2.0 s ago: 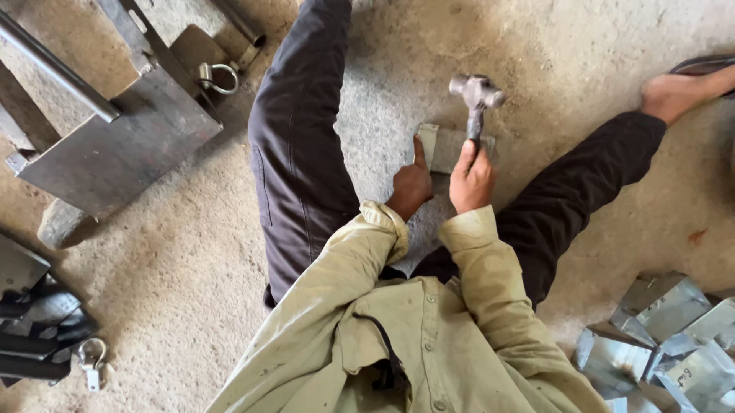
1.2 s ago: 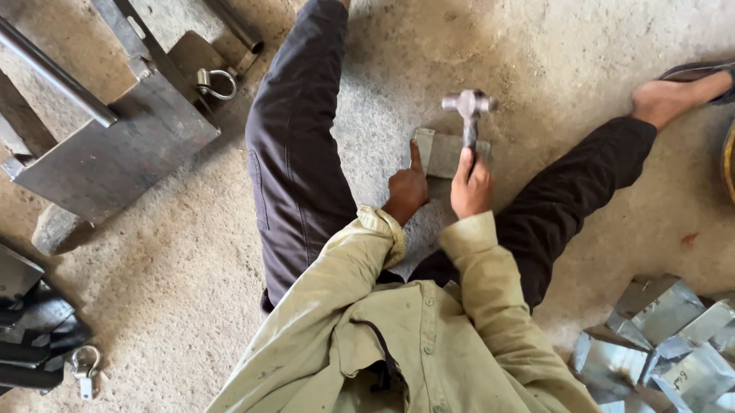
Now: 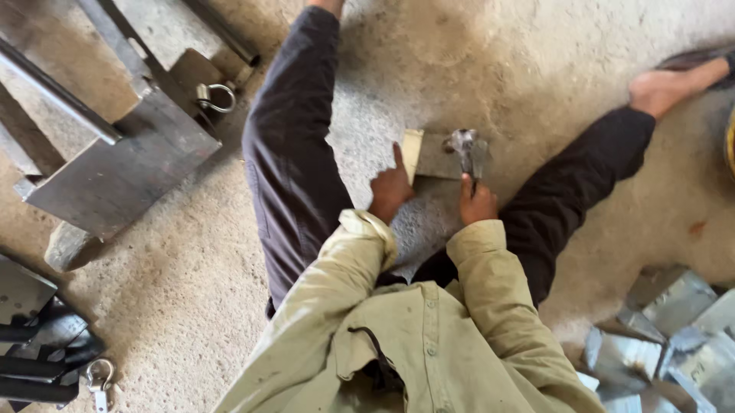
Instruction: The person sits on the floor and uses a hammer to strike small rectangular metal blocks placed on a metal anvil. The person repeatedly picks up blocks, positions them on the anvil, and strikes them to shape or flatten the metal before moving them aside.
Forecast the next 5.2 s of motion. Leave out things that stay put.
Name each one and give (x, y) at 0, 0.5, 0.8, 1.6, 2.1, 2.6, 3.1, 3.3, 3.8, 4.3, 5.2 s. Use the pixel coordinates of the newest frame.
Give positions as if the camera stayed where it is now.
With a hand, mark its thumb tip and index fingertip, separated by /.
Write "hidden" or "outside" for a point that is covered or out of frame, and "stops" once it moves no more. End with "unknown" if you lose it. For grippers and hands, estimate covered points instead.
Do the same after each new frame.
ball-peen hammer: (467, 161) (494, 181) (505, 172) (515, 178) (509, 173) (505, 172) (504, 158) (509, 161) (495, 172) (500, 186) (496, 172)
sheet-metal box: (411, 155) (401, 131) (430, 144) (435, 141) (432, 144) (434, 141) (433, 140) (430, 150) (436, 138) (437, 129) (439, 128)
left hand: (411, 193)/(390, 142) (384, 143)/(381, 119) (430, 143)/(441, 131) (434, 140)/(447, 127) (434, 139)/(451, 120) (436, 137)/(451, 119) (439, 138)/(448, 124) (434, 138)/(440, 127) (449, 153)/(444, 133) (442, 162)/(442, 157) (443, 162)/(445, 157)
right hand: (463, 177)/(467, 187) (493, 193)/(483, 209) (498, 190)/(489, 199) (507, 200)/(520, 189) (502, 195)/(515, 187) (497, 195)/(505, 184) (499, 182)/(508, 177) (500, 186)/(503, 183) (486, 201)/(500, 180) (493, 207)/(511, 186) (498, 191)/(505, 170)

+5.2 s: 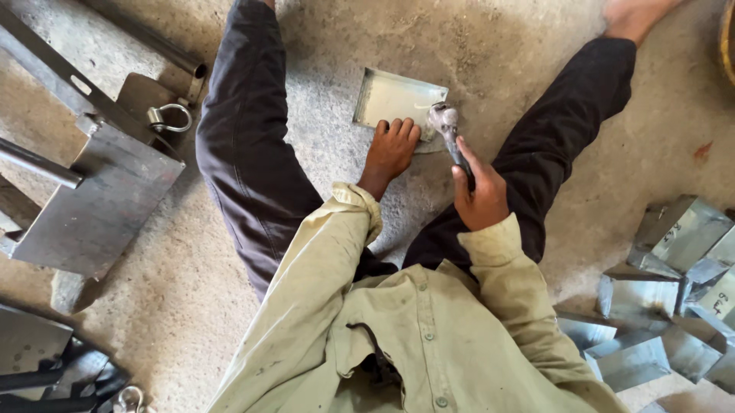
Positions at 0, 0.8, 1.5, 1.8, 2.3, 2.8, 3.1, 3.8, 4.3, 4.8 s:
ball-peen hammer: (452, 145) (522, 155) (484, 145) (470, 156) (474, 172) (463, 179) (420, 186) (436, 149) (469, 166) (469, 166)
sheet-metal box: (400, 104) (395, 131) (397, 132) (395, 135) (398, 135) (431, 118) (434, 119) (368, 131) (361, 145) (339, 18)
sheet-metal box: (583, 334) (583, 334) (583, 334) (583, 334) (583, 334) (583, 334) (583, 334) (583, 334) (583, 334) (599, 354)
left hand: (411, 140)/(412, 134) (434, 112)/(416, 126) (435, 113)/(418, 128) (436, 113)/(418, 127) (446, 117)/(420, 128) (395, 112)/(400, 122) (393, 115)/(399, 121) (391, 141)/(395, 122) (381, 145)/(383, 123) (293, 50)/(308, 36)
right hand: (458, 164)/(463, 141) (502, 189)/(523, 167) (481, 169)/(492, 151) (467, 178)/(475, 163) (472, 187)/(483, 169) (458, 208)/(481, 182) (428, 213)/(436, 188) (439, 182)/(447, 159) (491, 200)/(501, 181) (574, 302)/(601, 307)

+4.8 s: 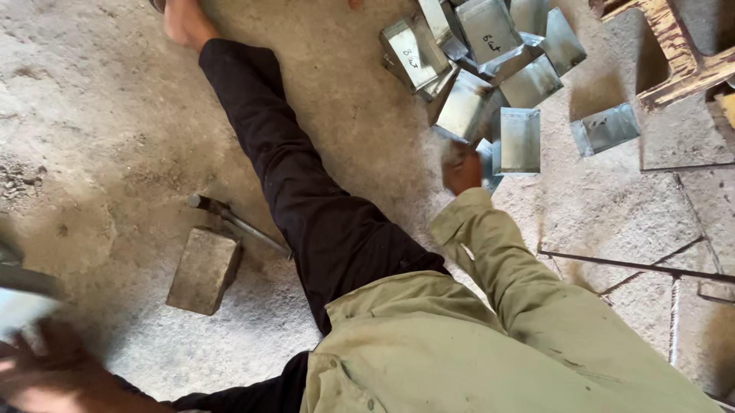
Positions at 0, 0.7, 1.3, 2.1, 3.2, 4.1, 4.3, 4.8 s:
ball-peen hammer: (239, 223) (239, 223) (239, 223) (235, 185) (222, 216) (167, 223) (174, 237) (111, 292)
rectangular metal anvil block: (204, 271) (206, 244) (213, 218) stops
sheet-metal box: (487, 164) (378, 111) (154, 307) (193, 276) (183, 281) (147, 290) (142, 293) (170, 235)
left hand: (22, 365)/(26, 338) (215, 274)/(217, 263) (191, 271)/(192, 277) (192, 258)/(166, 244) (186, 248)/(183, 224) (174, 244)/(168, 240) (172, 245)/(162, 240) (208, 234)/(176, 232)
right hand: (442, 156)/(456, 136) (381, 115)/(382, 98) (221, 280)/(205, 277) (247, 196)/(250, 192) (260, 230)/(247, 210) (221, 232)/(201, 202) (227, 249)/(206, 214) (193, 296)/(150, 262)

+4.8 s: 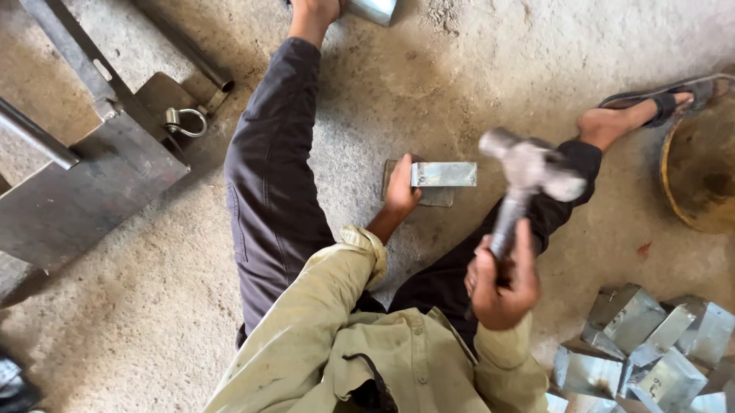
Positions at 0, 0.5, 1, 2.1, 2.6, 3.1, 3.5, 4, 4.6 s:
ball-peen hammer: (513, 206) (435, 196) (450, 189) (509, 184) (487, 198) (461, 207) (463, 209) (476, 191) (455, 194)
sheet-metal box: (443, 174) (447, 172) (447, 168) (423, 169) (392, 176) (394, 180) (389, 174) (389, 187) (391, 184)
left hand: (415, 186)/(415, 162) (419, 185)/(417, 164) (419, 184)/(418, 162) (394, 176)/(406, 159) (373, 165)/(372, 150) (375, 162)/(365, 134) (399, 194)/(421, 176) (404, 167)/(419, 158) (409, 168)/(423, 162)
right hand: (485, 252)/(521, 219) (437, 238)/(448, 210) (448, 228)/(464, 202) (492, 230)/(517, 204) (473, 228)/(491, 207) (448, 234)/(464, 211) (450, 234)/(466, 214) (464, 229)/(479, 210) (455, 233)/(462, 213)

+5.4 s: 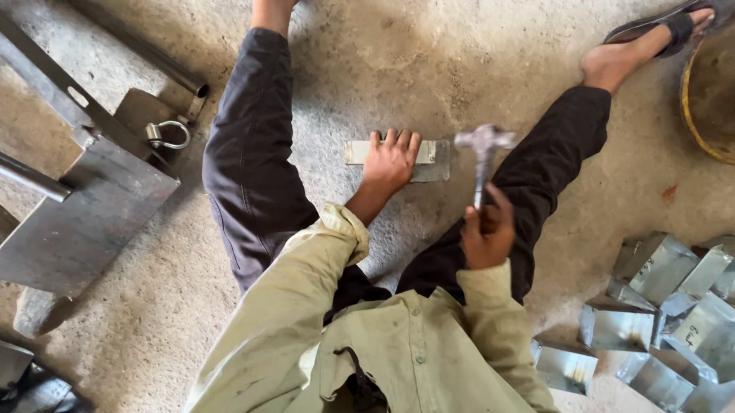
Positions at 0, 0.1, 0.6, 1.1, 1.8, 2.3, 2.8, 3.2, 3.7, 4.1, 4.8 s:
ball-peen hammer: (482, 170) (518, 172) (490, 159) (456, 170) (455, 179) (388, 168) (443, 160) (464, 157) (462, 162) (443, 174) (451, 180)
sheet-metal box: (390, 153) (393, 150) (389, 152) (388, 147) (428, 147) (433, 140) (409, 151) (398, 149) (376, 161) (381, 159) (374, 140)
left hand: (411, 151)/(414, 137) (413, 148)/(414, 135) (411, 147)/(411, 138) (410, 145)/(411, 137) (402, 159)/(398, 132) (403, 158)/(400, 137) (385, 163)/(387, 143) (373, 158)/(380, 137) (355, 152)/(346, 130) (363, 139)/(353, 120) (368, 145)/(371, 127)
right hand: (472, 211)/(489, 190) (493, 218)/(517, 200) (477, 199)/(496, 179) (455, 207)/(465, 186) (456, 228)/(479, 198) (419, 208)/(433, 179) (451, 205)/(466, 179) (457, 200)/(473, 174) (460, 205)/(473, 183) (433, 209)/(446, 188) (439, 209)/(450, 189)

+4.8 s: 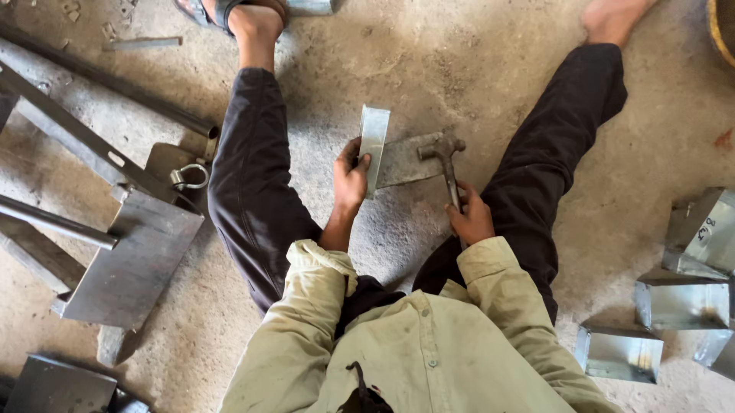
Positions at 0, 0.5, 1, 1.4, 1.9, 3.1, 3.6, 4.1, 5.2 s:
ball-peen hammer: (449, 174) (472, 217) stops
sheet-metal box: (372, 149) (361, 128) hidden hidden hidden hidden hidden hidden hidden
sheet-metal box: (619, 353) (619, 353) (633, 364) (611, 344) (554, 236) (530, 218) stops
sheet-metal box: outside outside outside outside outside (706, 260) (674, 282) (627, 331) (579, 253)
sheet-metal box: (683, 305) (683, 305) (683, 305) (683, 305) (683, 305) (683, 305) (683, 305) (683, 305) (582, 298)
left hand: (367, 155)/(367, 137) (355, 116)/(354, 103) (386, 126)/(391, 107) (366, 184)/(372, 172) (383, 191)/(389, 181) (389, 184)/(394, 177) (394, 183)/(398, 175) (404, 185)/(411, 177) (376, 181)/(382, 172)
right hand: (450, 205)/(458, 182) (517, 218)/(521, 201) (621, 330)/(656, 351) (580, 334)/(598, 352) (540, 247)/(549, 254) (640, 254)/(700, 263) (600, 284)/(606, 283) (562, 346)/(565, 342) (571, 269)/(581, 270)

